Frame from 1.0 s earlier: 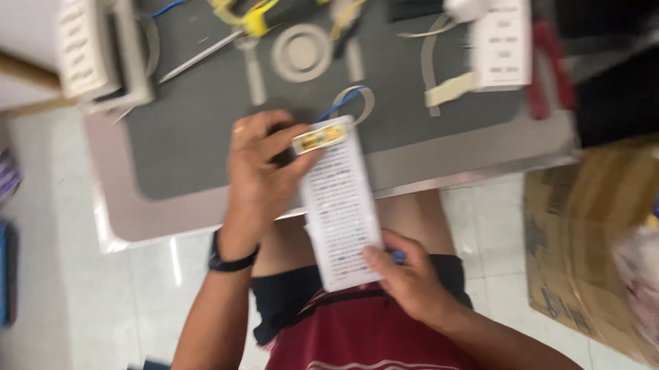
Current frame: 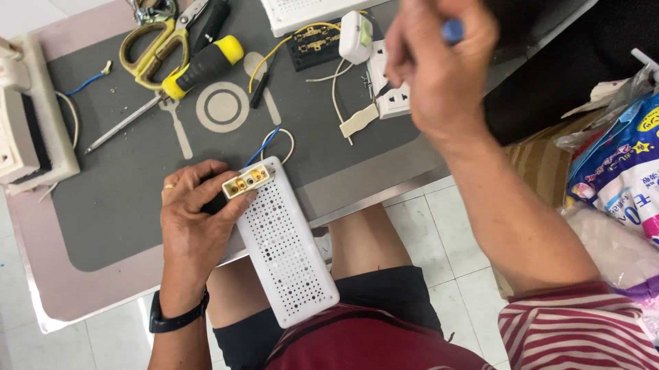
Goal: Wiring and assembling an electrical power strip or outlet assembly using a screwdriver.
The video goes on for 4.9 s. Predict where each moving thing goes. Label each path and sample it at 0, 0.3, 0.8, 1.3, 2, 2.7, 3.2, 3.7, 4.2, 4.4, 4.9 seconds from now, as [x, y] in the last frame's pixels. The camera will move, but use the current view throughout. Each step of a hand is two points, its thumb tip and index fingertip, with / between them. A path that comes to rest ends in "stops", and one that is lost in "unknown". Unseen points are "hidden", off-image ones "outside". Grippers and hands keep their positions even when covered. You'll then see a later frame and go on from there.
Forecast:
white perforated plastic panel: [285, 245] [284, 244] [282, 242] [274, 236] [270, 236] [269, 234] [264, 234] stops
cream socket block with brass contacts: [246, 182] [244, 182] [246, 180] [248, 179] [248, 179] [246, 177] [240, 179] [229, 187] [233, 182] [234, 180] [231, 187]
black precision screwdriver with blue cap: [417, 60] [397, 58] [415, 47] [266, 112] [264, 119] [235, 143] [224, 157] hidden hidden hidden hidden
small metal screw: hidden hidden hidden [228, 179] [229, 175] [192, 170] hidden hidden hidden hidden hidden
left hand: [251, 194]/[242, 178] [250, 195]/[241, 179] [251, 189]/[240, 178] [249, 190]/[241, 172] [249, 189]/[238, 174] [248, 188]/[237, 173] [241, 186]/[236, 170] stops
right hand: outside/[412, 30] [372, 18]/[354, 12] outside/[419, 22] [251, 37]/[266, 64] [251, 59]/[233, 49] [219, 128]/[203, 125] [206, 160]/[194, 155] [203, 162]/[185, 166] [196, 169]/[163, 171] [196, 160]/[190, 157] [210, 160]/[180, 167]

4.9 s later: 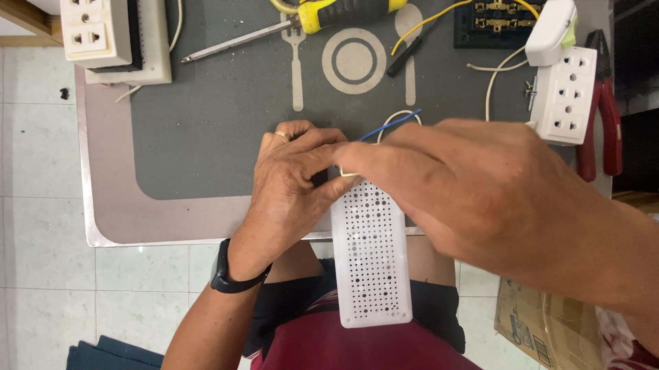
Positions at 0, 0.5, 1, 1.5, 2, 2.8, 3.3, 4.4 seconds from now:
left hand: [362, 179]/[357, 154] [363, 177]/[358, 152] [362, 178]/[358, 156] [361, 178]/[359, 153] [358, 179]/[358, 152] [348, 176]/[355, 152] stops
right hand: [386, 150]/[358, 152] [358, 154]/[398, 158] [380, 140]/[441, 170] [359, 167]/[425, 154] [399, 180]/[423, 189] [378, 176]/[430, 167] [364, 175]/[440, 160] [392, 178]/[415, 166]

